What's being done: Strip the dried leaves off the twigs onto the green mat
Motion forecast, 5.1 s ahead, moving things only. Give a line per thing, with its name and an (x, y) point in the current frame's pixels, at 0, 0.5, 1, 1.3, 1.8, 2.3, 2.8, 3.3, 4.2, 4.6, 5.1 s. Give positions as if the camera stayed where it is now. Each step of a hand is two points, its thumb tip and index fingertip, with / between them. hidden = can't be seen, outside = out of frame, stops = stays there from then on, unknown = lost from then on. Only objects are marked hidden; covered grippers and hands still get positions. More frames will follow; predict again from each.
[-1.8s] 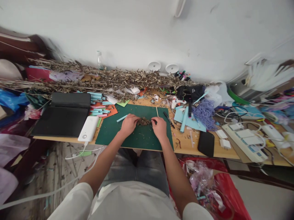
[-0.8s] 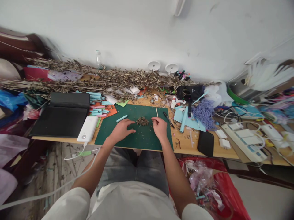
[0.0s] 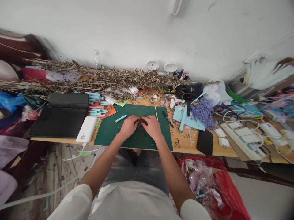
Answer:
left hand: (138, 122)/(141, 119) (139, 123)/(142, 119) (142, 122)/(144, 118) (143, 120)/(145, 118) (144, 121)/(147, 117) (142, 119)/(144, 119) (137, 120)/(143, 117) (138, 120)/(139, 120) (146, 118)/(147, 116) (146, 119)/(147, 118) (140, 118)/(142, 118)
right hand: (143, 122)/(142, 119) (145, 122)/(143, 121) (146, 119)/(143, 118) (147, 118)/(146, 118) (148, 118)/(147, 118) (150, 119)/(149, 118) (150, 120)/(147, 119) (147, 122)/(145, 122) (148, 119)/(148, 117) (147, 118)/(147, 117) (149, 120)/(148, 119)

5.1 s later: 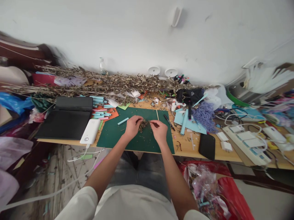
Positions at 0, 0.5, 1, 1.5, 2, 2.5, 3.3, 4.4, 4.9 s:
left hand: (142, 120)/(144, 120) (143, 125)/(146, 125) (141, 129)/(145, 125) (148, 122)/(148, 120) (145, 124)/(146, 121) (146, 125)/(149, 125) (146, 120)/(146, 116) (148, 121)/(148, 120) (147, 120)/(146, 119)
right hand: (151, 123)/(149, 122) (151, 122)/(148, 119) (150, 124)/(147, 124) (148, 122)/(146, 122) (147, 124)/(145, 124) (150, 121)/(148, 122) (148, 118)/(147, 117) (147, 122)/(146, 122) (149, 121)/(148, 120)

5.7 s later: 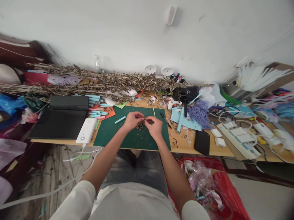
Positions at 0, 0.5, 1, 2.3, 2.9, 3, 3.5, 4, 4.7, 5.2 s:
left hand: (144, 119)/(144, 118) (137, 122)/(140, 120) (142, 122)/(143, 116) (138, 126)/(139, 122) (139, 119)/(139, 117) (140, 118)/(141, 116) (142, 120)/(143, 117) (140, 122)/(142, 120) (139, 129)/(141, 122) (138, 126)/(141, 122)
right hand: (146, 120)/(145, 120) (141, 124)/(140, 122) (147, 119)/(146, 117) (144, 121)/(142, 120) (143, 119)/(140, 117) (143, 119)/(141, 116) (145, 119)/(144, 117) (144, 121)/(143, 120) (144, 125)/(142, 120) (143, 127)/(142, 121)

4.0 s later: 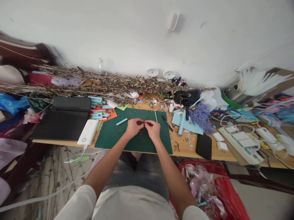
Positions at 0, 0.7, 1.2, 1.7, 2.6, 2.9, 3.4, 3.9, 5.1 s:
short light blue tube: (122, 122) (122, 122) (122, 122) (122, 122) (136, 122) (139, 127) (139, 125) (140, 127) (141, 127)
left hand: (142, 124)/(143, 122) (141, 131)/(142, 124) (140, 128)/(142, 124) (141, 125)/(143, 123) (137, 123)/(137, 120) (141, 127)/(141, 125) (140, 127)/(142, 123) (141, 128)/(142, 125) (144, 129)/(143, 126)
right hand: (146, 123)/(144, 122) (146, 128)/(143, 122) (144, 129)/(143, 123) (146, 124)/(144, 123) (152, 125)/(150, 125) (167, 132)/(168, 127) (174, 135)/(178, 129) (154, 124)/(153, 122) (147, 126)/(144, 126)

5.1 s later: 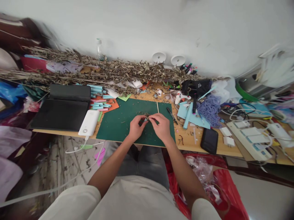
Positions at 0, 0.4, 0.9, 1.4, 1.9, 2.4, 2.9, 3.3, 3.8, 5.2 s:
thin wooden stick: (158, 108) (158, 108) (158, 108) (158, 108) (158, 108) (158, 108) (158, 108) (163, 102) (163, 99) (152, 105)
right hand: (151, 118)/(148, 118) (146, 120)/(146, 119) (147, 121)/(145, 120) (146, 119)/(145, 119) (146, 120)/(145, 117) (148, 119)/(146, 117) (156, 115)/(158, 113) (162, 111)/(161, 111) (156, 114)/(154, 114) (149, 114)/(146, 114)

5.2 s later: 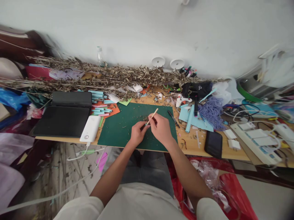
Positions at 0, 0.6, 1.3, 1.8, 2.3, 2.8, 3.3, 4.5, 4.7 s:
right hand: (150, 119)/(147, 119) (148, 121)/(145, 123) (147, 120)/(145, 123) (150, 119)/(147, 121) (147, 119)/(145, 122) (148, 118)/(145, 121) (148, 118)/(146, 119) (156, 124)/(153, 121) (155, 125)/(153, 123)

